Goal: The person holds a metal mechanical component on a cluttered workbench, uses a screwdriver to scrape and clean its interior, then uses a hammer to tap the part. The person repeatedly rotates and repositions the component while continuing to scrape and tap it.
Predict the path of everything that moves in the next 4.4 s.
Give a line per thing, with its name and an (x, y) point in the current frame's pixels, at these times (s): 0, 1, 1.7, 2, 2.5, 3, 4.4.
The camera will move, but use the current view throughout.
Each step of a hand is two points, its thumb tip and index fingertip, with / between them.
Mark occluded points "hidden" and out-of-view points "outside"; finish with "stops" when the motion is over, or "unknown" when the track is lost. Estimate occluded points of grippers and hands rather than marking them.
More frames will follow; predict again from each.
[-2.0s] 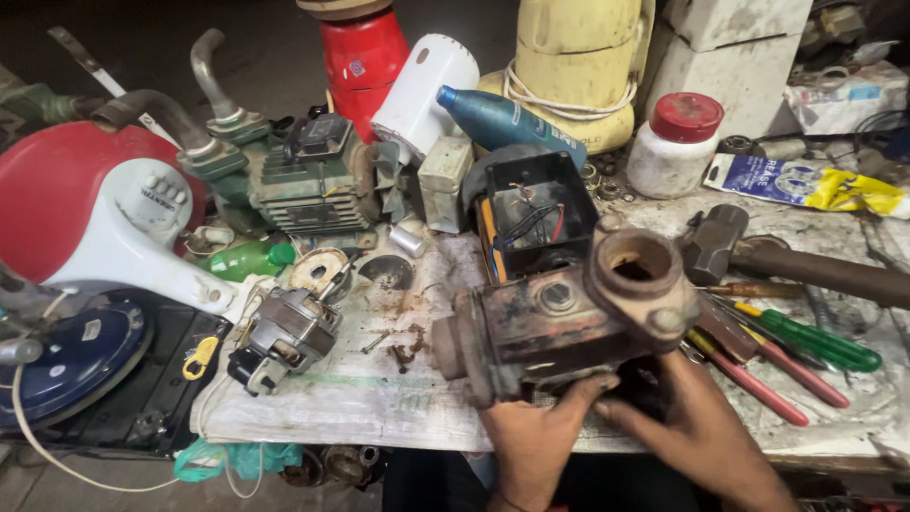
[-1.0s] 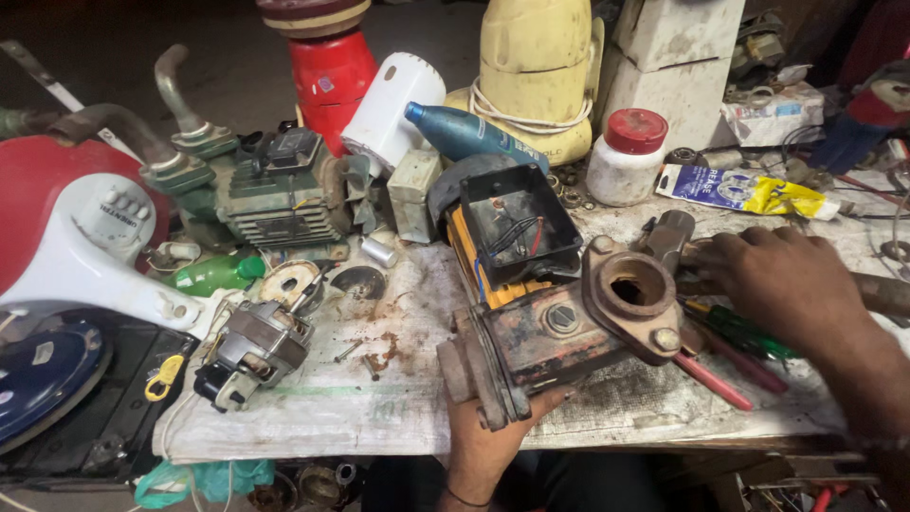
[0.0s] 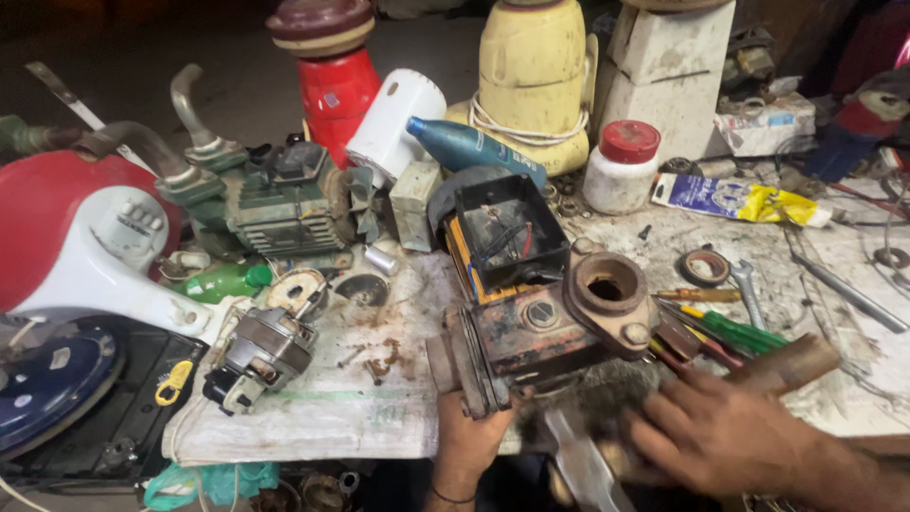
rusty water pump with motor: (529, 306) (535, 312) (530, 304) (536, 304) (544, 306) (539, 310) (480, 297)
heavy hammer: (661, 434) (669, 424) (671, 422) (719, 400) (809, 258) (808, 267) (808, 267)
left hand: (530, 395)/(517, 373) (536, 388)/(521, 363) (536, 386)/(514, 356) (535, 388)/(522, 365) (533, 388)/(518, 357) (534, 394)/(519, 367) (550, 375)/(473, 339)
right hand: (664, 453)/(642, 417) (674, 446)/(648, 409) (665, 444)/(652, 400) (715, 412)/(702, 374) (786, 265)/(813, 250) (596, 373)/(593, 346) (540, 377)/(548, 342)

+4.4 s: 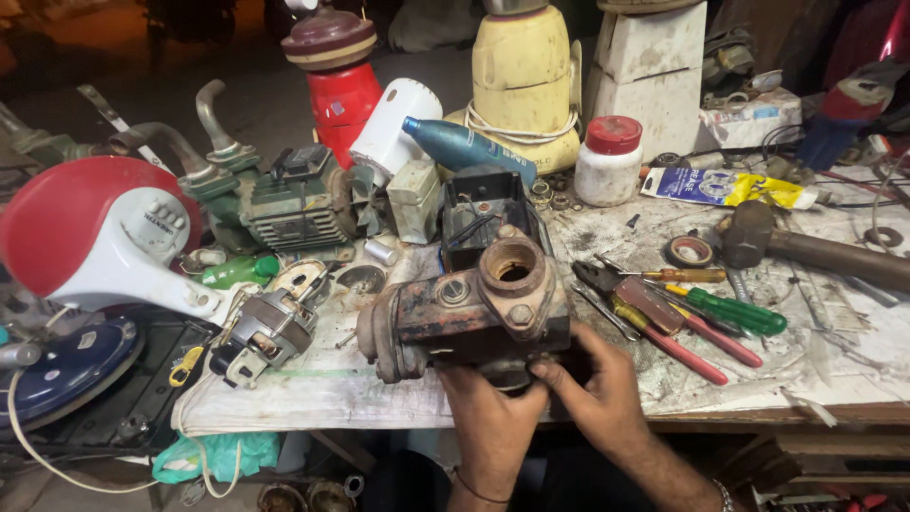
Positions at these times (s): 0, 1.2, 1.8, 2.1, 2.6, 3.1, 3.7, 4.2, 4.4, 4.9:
rusty water pump with motor: (476, 289) (501, 288) (523, 285) (521, 284) (507, 286) (497, 289) stops
small steel bolt: (369, 352) (369, 352) (369, 352) (367, 363) (364, 382) (560, 415) (554, 378) (544, 372) stops
left hand: (546, 365)/(469, 329) (559, 350)/(480, 337) (578, 357)/(492, 363) (579, 358)/(483, 347) (571, 363)/(488, 352) (564, 361)/(477, 334) (562, 361)/(473, 330) (531, 368)/(478, 337) (541, 362)/(480, 333) (552, 358)/(480, 334)
right hand: (535, 366)/(543, 333) (555, 362)/(559, 341) (431, 481)/(402, 432) (388, 390)/(385, 370) (397, 435)/(384, 420) (566, 441)/(579, 427) (562, 406)/(569, 387) (547, 388)/(559, 369) (552, 381)/(563, 365) (556, 379)/(561, 362)

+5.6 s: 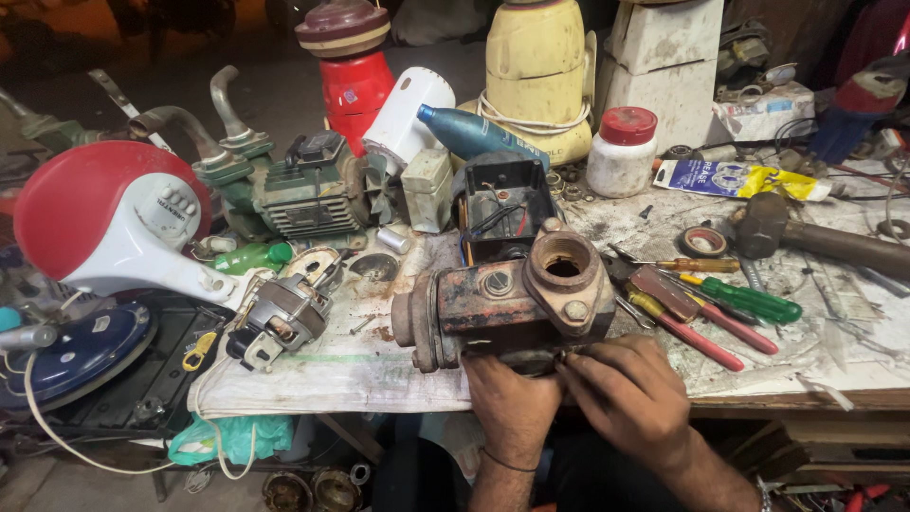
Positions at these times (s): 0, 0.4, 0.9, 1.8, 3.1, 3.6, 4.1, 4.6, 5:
left hand: (563, 352)/(487, 320) (564, 349)/(489, 321) (560, 358)/(493, 335) (568, 356)/(495, 338) (561, 353)/(495, 328) (560, 352)/(491, 324) (562, 378)/(495, 330) (474, 337)/(434, 297) (466, 330)/(446, 300)

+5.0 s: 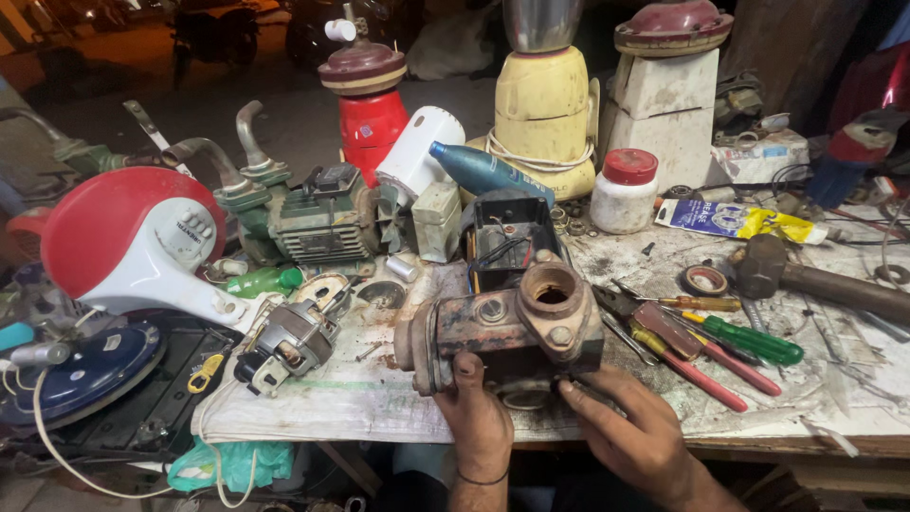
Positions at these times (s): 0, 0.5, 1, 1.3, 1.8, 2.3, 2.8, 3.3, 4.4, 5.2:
rusty water pump with motor: (502, 310) (526, 308) (522, 308) (521, 309) (524, 308) (520, 309) (525, 309) (520, 307) (526, 308) (529, 307)
left hand: (470, 360)/(450, 329) (498, 354)/(463, 318) (496, 359)/(463, 317) (496, 359)/(462, 319) (497, 359)/(468, 320) (495, 356)/(465, 319) (497, 360)/(469, 317) (493, 356)/(456, 314) (499, 361)/(466, 320) (501, 362)/(468, 320)

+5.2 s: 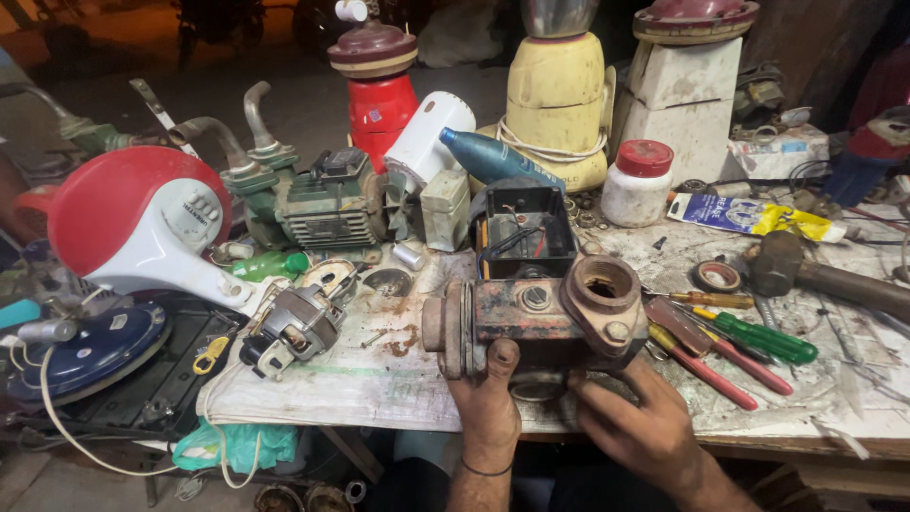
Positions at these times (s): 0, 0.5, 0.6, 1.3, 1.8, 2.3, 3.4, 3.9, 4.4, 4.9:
left hand: (506, 353)/(474, 310) (512, 348)/(483, 309) (513, 351)/(481, 309) (511, 352)/(481, 309) (508, 349)/(482, 308) (518, 351)/(481, 301) (516, 348)/(485, 308) (518, 347)/(490, 307) (522, 355)/(496, 308) (366, 348)/(353, 334)
right hand: (581, 405)/(582, 380) (586, 401)/(587, 381) (584, 398)/(589, 380) (588, 394)/(592, 376) (587, 394)/(592, 377) (589, 398)/(592, 379) (582, 384)/(608, 382) (584, 398)/(598, 386) (582, 388)/(604, 384) (580, 389)/(606, 390)

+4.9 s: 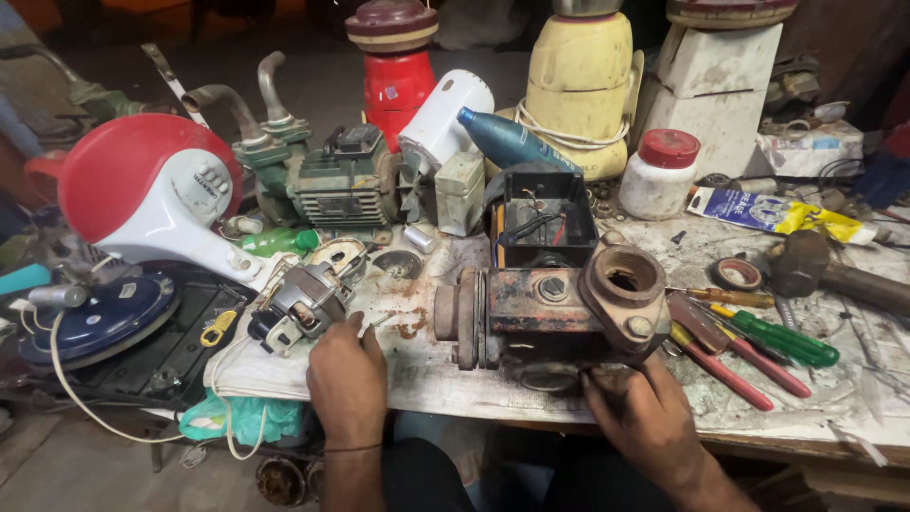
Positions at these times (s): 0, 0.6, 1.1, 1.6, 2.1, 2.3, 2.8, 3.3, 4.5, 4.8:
small steel bolt: (380, 321) (440, 356) (510, 397) (505, 389) (509, 375) (511, 370) hidden hidden hidden hidden
left hand: (372, 329)/(360, 315) (404, 356)/(393, 344) (512, 415)/(506, 397) (504, 410)/(499, 395) (508, 389)/(505, 384) (510, 378)/(523, 395) (511, 373)/(507, 377) (508, 374)/(511, 378) (506, 373)/(498, 379) (501, 372)/(508, 384)
right hand: (587, 381)/(614, 384) (587, 388)/(602, 377) (586, 383)/(609, 379) (586, 382)/(605, 377) (587, 384)/(601, 377) stops

